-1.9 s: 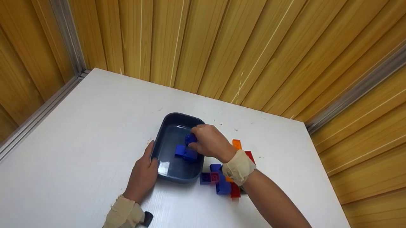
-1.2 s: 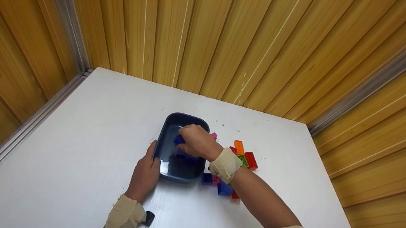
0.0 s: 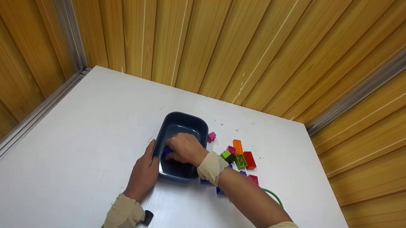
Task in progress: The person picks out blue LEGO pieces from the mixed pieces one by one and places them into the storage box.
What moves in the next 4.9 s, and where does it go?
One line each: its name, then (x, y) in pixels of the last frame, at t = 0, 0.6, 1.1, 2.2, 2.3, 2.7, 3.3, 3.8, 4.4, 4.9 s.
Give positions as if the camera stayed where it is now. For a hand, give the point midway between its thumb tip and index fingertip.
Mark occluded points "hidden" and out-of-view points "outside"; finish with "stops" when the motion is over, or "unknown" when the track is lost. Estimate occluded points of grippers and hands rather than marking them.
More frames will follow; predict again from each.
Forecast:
right hand: (169, 156) (168, 156) (168, 148) (214, 144) (219, 147) (240, 162) (244, 176) stops

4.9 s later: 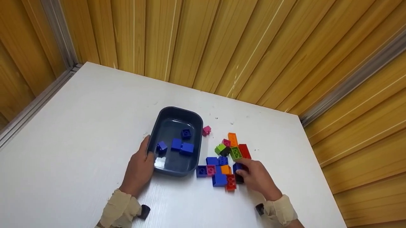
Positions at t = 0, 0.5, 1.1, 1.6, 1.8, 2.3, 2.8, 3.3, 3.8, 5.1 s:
small blue LEGO brick: (238, 168) (238, 168) (246, 161) (246, 157) (243, 155) (235, 148) (224, 142) (212, 138) (200, 133) (176, 130)
right hand: (238, 169) (238, 169) (247, 162) (247, 158) (244, 156) (237, 150) (225, 143) (212, 140) (199, 136) (177, 134)

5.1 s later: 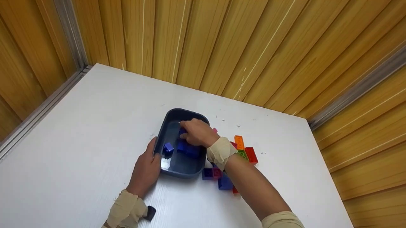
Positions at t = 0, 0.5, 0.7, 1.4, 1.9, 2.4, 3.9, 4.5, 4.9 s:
blue studded LEGO brick: (229, 164) (229, 164) (229, 164) (229, 164) (229, 164) (229, 164) (227, 164) (229, 164) (233, 157)
right hand: (184, 136) (183, 138) (183, 139) (186, 134) (213, 133) (226, 149) (228, 165) (229, 166) (234, 160)

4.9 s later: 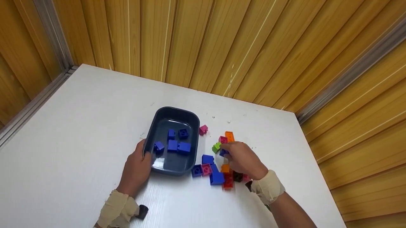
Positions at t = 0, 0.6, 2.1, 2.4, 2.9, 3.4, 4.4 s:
blue studded LEGO brick: (223, 152) (222, 142) (180, 147) (180, 153) (180, 156) stops
right hand: (224, 155) (223, 145) (180, 151) (180, 156) (181, 159) (182, 161) (179, 160)

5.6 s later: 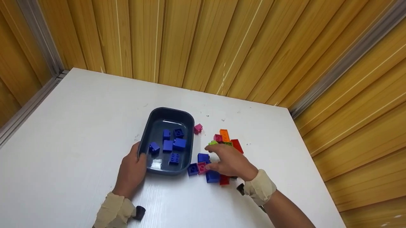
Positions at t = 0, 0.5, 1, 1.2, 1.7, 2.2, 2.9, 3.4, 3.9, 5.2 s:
large blue LEGO brick: (213, 177) (212, 177) (214, 176) (216, 171) (217, 159) (207, 153) (186, 150) (174, 153) (165, 155) (163, 159)
right hand: (207, 160) (211, 178) (214, 180) (217, 174) (217, 162) (208, 157) (186, 153) (174, 155) (165, 158) (164, 162)

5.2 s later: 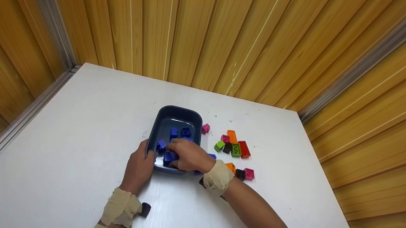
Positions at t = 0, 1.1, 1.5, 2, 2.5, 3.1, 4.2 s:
dark blue square LEGO brick: (198, 172) (198, 172) (199, 170) (202, 167) (205, 157) (203, 151) (174, 133)
right hand: (171, 160) (201, 164) (199, 176) (201, 171) (205, 161) (201, 154) (174, 136)

